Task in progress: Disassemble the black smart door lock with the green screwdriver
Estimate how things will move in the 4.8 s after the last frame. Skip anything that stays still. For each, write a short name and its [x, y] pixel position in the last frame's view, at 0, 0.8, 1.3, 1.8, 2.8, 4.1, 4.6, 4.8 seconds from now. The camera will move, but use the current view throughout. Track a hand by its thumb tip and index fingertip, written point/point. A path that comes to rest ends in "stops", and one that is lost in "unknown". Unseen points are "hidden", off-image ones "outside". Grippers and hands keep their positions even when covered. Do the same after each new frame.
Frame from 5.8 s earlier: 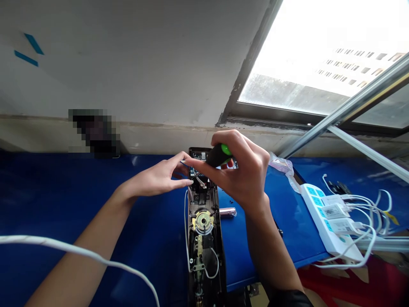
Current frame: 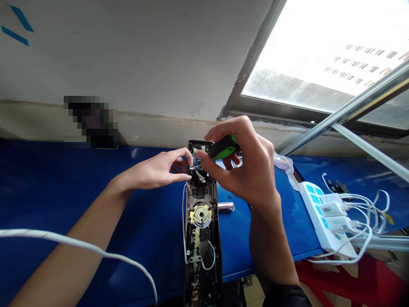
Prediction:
green and black screwdriver: [219, 151] [219, 150] [242, 142] [277, 142] [289, 170] [305, 173] [282, 165] [261, 165]
left hand: [192, 178]/[192, 167] [192, 178]/[193, 167] [192, 178]/[192, 164] [202, 176]/[200, 177] [225, 175]/[229, 179] [225, 179]/[228, 182] [212, 171]/[212, 172] [197, 175]/[194, 176]
right hand: [208, 154]/[213, 146] [212, 153]/[210, 143] [235, 153]/[252, 126] [264, 148]/[291, 124] [282, 172]/[278, 159] [292, 176]/[289, 163] [272, 168]/[274, 159] [254, 168]/[258, 158]

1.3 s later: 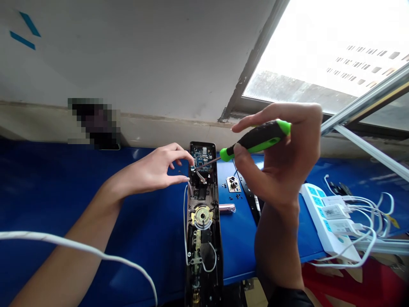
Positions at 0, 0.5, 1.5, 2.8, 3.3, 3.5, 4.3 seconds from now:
green and black screwdriver: [244, 145] [271, 145] [281, 170] [292, 172] [274, 165] [256, 165] [235, 178]
left hand: [193, 179]/[194, 166] [203, 177]/[201, 179] [227, 177]/[231, 180] [226, 180]/[229, 183] [213, 172]/[214, 173] [199, 176]/[195, 177] [211, 189]/[208, 196]
right hand: [237, 155]/[254, 129] [265, 150]/[292, 127] [284, 174]/[279, 161] [294, 177]/[291, 164] [274, 170]/[276, 161] [255, 169]/[259, 160] [235, 180]/[239, 175]

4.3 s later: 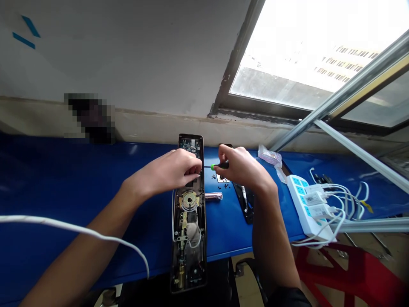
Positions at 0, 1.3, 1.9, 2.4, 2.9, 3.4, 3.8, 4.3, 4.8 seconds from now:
green and black screwdriver: [219, 166] [213, 209] stops
small black plastic bracket: [191, 169] [191, 169] [191, 169] [191, 170] [193, 170] [201, 176] [233, 193] [229, 193] hidden
left hand: [196, 174]/[193, 180] [195, 185]/[194, 192] [182, 173]/[182, 171] [185, 168]/[190, 161] [182, 161]/[186, 161] [190, 159]/[193, 159] [223, 192]/[227, 193] [224, 197]/[224, 198] [195, 163]/[200, 161]
right hand: [218, 167]/[222, 163] [213, 187]/[214, 185] [200, 163]/[206, 169] [201, 170]/[196, 170] [193, 174]/[195, 181] [205, 172]/[205, 177] [236, 188]/[236, 191] [232, 189]/[236, 190] [210, 181]/[206, 178]

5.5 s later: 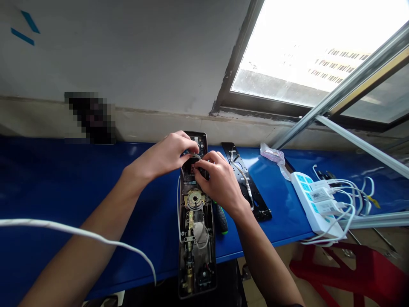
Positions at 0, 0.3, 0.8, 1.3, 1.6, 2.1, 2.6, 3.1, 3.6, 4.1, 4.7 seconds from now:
green and black screwdriver: [219, 215] [219, 215] [219, 215] [219, 215] [219, 215] [219, 215] [219, 215] [218, 205] [234, 147] [241, 117] [231, 116]
small copper-pink rectangular frame: [194, 167] [194, 168] [204, 172] [224, 168] [219, 166] stops
left hand: [191, 153]/[199, 154] [196, 151]/[201, 150] [201, 158]/[204, 162] [220, 168]/[220, 172] [220, 170]/[218, 173] [218, 170]/[216, 175] [219, 170]/[216, 174] [215, 170]/[215, 174] [194, 167]/[200, 163] [190, 165]/[197, 164] [196, 151]/[198, 141]
right hand: [198, 169]/[192, 169] [199, 171]/[194, 170] [206, 176]/[207, 177] [223, 169]/[222, 165] [220, 166]/[217, 165] [214, 165]/[215, 164] [218, 166]/[214, 164] [218, 208]/[223, 201] [229, 152]/[236, 145] [234, 110]/[254, 94] [223, 114]/[230, 100]

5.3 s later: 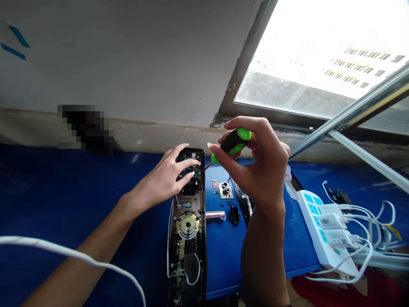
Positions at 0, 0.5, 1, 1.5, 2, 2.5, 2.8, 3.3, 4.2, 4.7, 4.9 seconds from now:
green and black screwdriver: [226, 149] [222, 149] [223, 154] [225, 153] [229, 157] [233, 159] [234, 159] [233, 157] [237, 158] [234, 158] [232, 158]
left hand: [193, 173]/[200, 165] [198, 179]/[200, 161] [196, 170]/[190, 146] [193, 170]/[191, 147] [194, 174]/[194, 149] [193, 175]/[193, 150] [192, 173]/[195, 150] [196, 174]/[198, 159] [193, 180]/[198, 166] stops
right hand: [217, 149]/[225, 133] [214, 149]/[219, 133] [208, 148]/[219, 148] [213, 151]/[212, 141] [222, 158]/[217, 148] [226, 162]/[222, 143] [231, 162]/[222, 137] [225, 160]/[223, 137] [227, 155]/[227, 132] [229, 159]/[224, 130] [225, 162]/[221, 140]

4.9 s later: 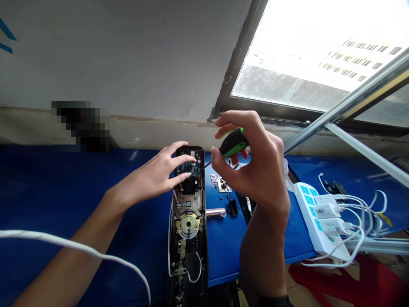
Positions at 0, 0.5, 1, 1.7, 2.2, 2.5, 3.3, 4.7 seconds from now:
green and black screwdriver: [227, 148] [229, 148] [238, 146] [265, 165] [273, 169] [272, 167] [248, 149] [180, 142]
left hand: [191, 175]/[196, 161] [191, 174]/[196, 161] [194, 173]/[199, 162] [217, 181]/[218, 184] [218, 178]/[219, 185] [219, 182]/[221, 187] [181, 159]/[185, 154] [177, 167]/[180, 163]
right hand: [220, 154]/[216, 130] [225, 149]/[220, 132] [231, 151]/[239, 140] [260, 162]/[269, 151] [270, 168]/[271, 156] [269, 167]/[270, 155] [240, 147]/[260, 124] [177, 146]/[174, 119]

